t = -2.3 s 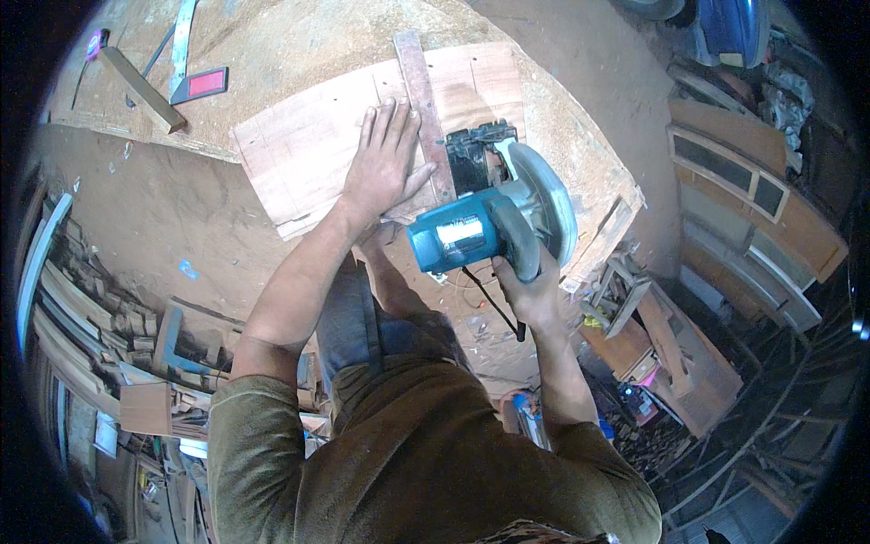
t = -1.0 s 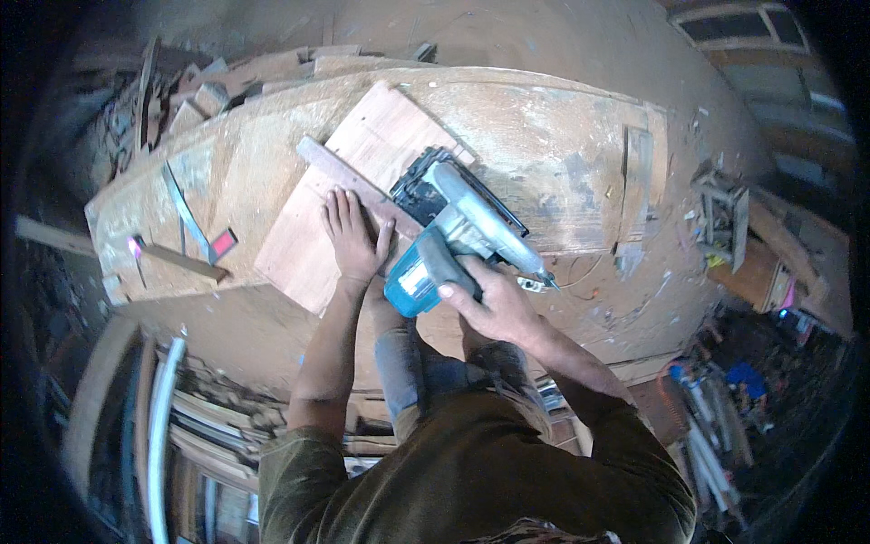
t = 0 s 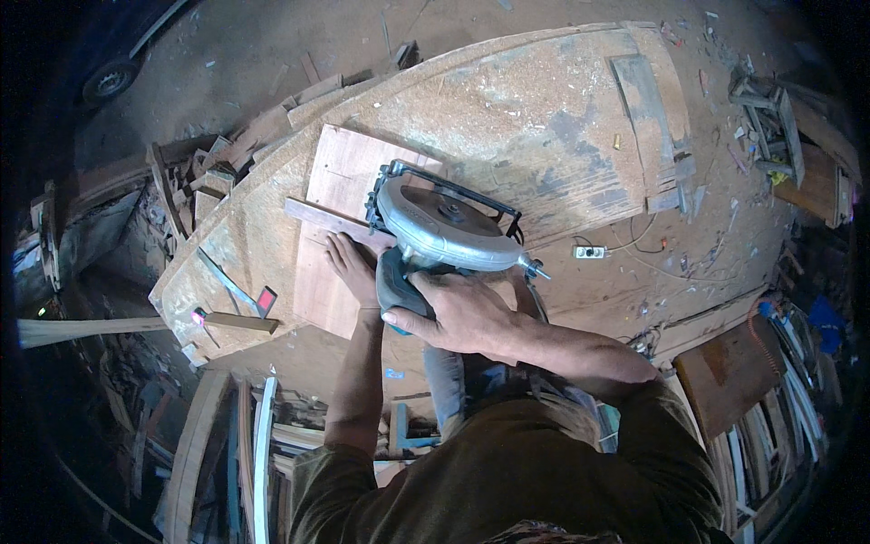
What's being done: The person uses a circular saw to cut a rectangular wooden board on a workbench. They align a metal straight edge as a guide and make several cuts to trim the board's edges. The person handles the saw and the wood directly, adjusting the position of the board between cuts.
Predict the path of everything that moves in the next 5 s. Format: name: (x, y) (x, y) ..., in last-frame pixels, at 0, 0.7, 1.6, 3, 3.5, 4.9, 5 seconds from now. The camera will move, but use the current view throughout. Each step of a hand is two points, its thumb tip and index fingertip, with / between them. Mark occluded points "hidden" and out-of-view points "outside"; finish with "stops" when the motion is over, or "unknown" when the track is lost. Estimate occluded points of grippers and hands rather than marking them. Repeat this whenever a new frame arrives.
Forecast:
teal and silver circular saw: (438, 238) (435, 237) (445, 243) (405, 226) (393, 220) (380, 215) (378, 216)
rectangular wooden board: (351, 234) (350, 233) (351, 235) (337, 234) (321, 238) hidden hidden
T-shaped straight edge guide: (364, 231) (363, 231) (369, 234) (337, 223) (327, 218) hidden hidden
left hand: (386, 246)/(338, 232) (388, 249)/(340, 233) (387, 248)/(338, 233) (373, 262)/(351, 234) (327, 282)/(352, 227) unknown
right hand: (392, 317)/(421, 294) (389, 314)/(418, 293) (401, 319)/(435, 302) (353, 299)/(387, 279) (335, 290)/(368, 267) (320, 288)/(358, 252) (320, 288)/(358, 256)

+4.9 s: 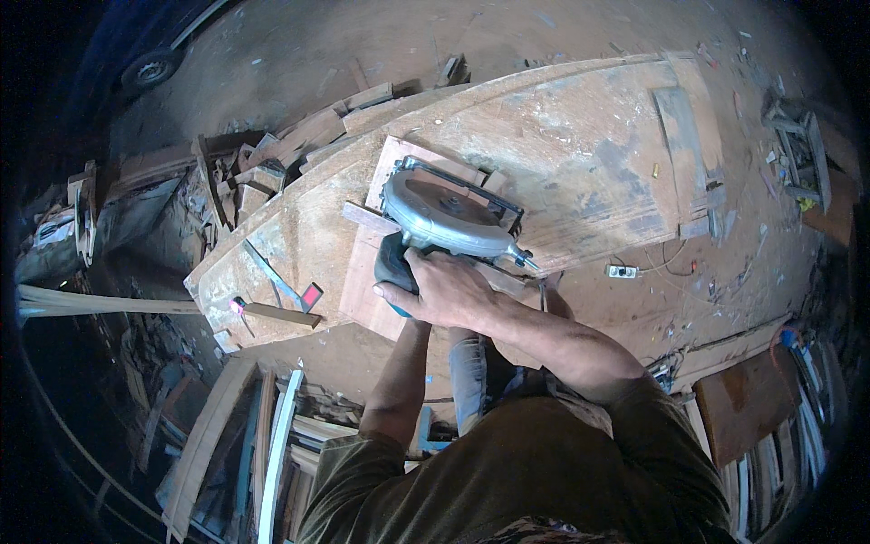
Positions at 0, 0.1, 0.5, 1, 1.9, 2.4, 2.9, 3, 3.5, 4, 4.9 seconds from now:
teal and silver circular saw: (440, 227) (438, 227) (428, 224) (407, 211) (421, 218) (408, 211) (388, 205) (385, 204) (396, 205) (379, 199) (362, 195)
right hand: (381, 290)/(416, 258) (381, 289)/(416, 262) (373, 285)/(407, 258) (351, 270)/(387, 248) (363, 285)/(397, 257) (350, 278)/(383, 248) (330, 267)/(366, 246) (328, 265)/(365, 244) (339, 267)/(377, 246) (322, 262)/(359, 240) (302, 248)/(344, 235)

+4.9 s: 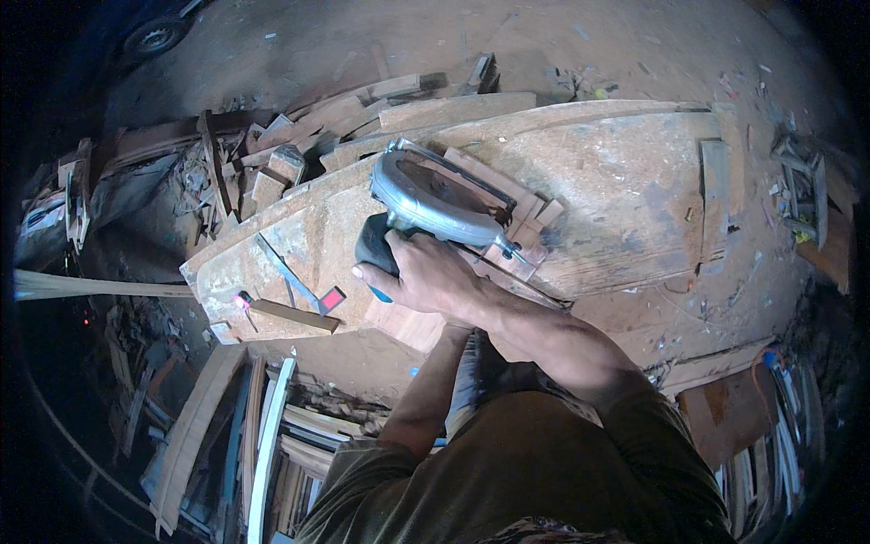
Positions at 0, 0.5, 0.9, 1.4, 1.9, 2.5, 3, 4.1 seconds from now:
teal and silver circular saw: (427, 215) (454, 247) (676, 296) (686, 288) (680, 299) (670, 303) (667, 309) (677, 307)
T-shaped straight edge guide: hidden hidden (479, 254) (479, 254) (479, 254) (479, 254) (476, 266) (290, 351)
small wooden scrap strip: (549, 212) (549, 212) (501, 183) (450, 156) (320, 126) (341, 48) stops
right hand: (360, 272)/(399, 254) (420, 304)/(444, 268) (653, 323)/(669, 297) (667, 307)/(677, 286) (665, 301)/(673, 282) (658, 306)/(666, 291) (654, 304)/(664, 289) (661, 301)/(666, 289)

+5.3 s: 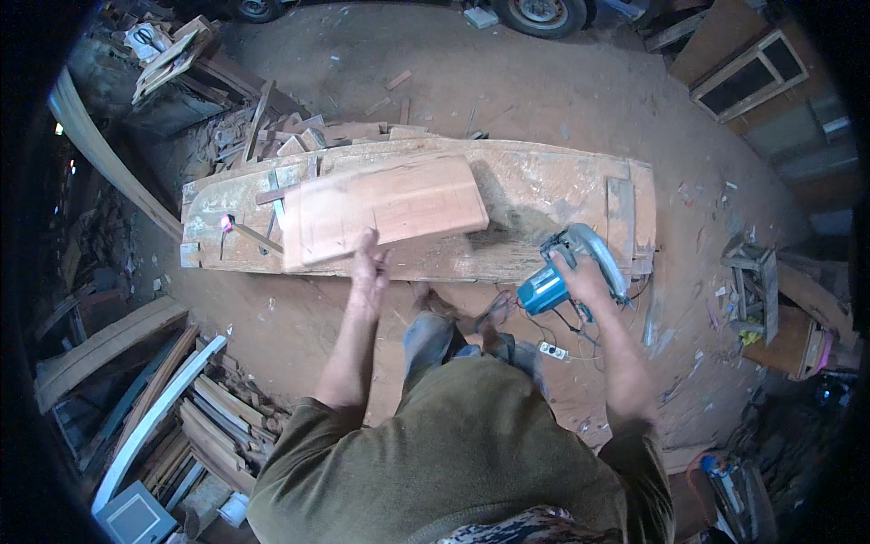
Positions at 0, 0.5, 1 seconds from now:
rectangular wooden board: (385, 211) (411, 222) (411, 222)
T-shaped straight edge guide: (279, 194) (279, 194) (292, 183)
left hand: (370, 231)/(372, 230) (453, 251)/(461, 257) (332, 197)/(315, 200)

